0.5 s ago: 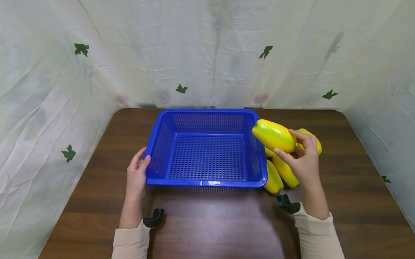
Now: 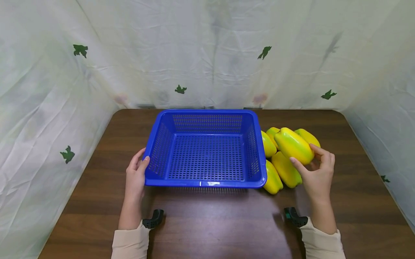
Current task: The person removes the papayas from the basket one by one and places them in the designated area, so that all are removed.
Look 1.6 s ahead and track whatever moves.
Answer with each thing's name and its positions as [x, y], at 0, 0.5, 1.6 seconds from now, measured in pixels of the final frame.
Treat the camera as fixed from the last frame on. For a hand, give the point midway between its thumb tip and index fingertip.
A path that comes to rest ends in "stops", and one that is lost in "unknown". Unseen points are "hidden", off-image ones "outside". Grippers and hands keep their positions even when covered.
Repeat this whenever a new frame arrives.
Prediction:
yellow-green papaya: [294, 146] [307, 156] [308, 166]
right hand: [295, 152] [308, 162] [308, 169]

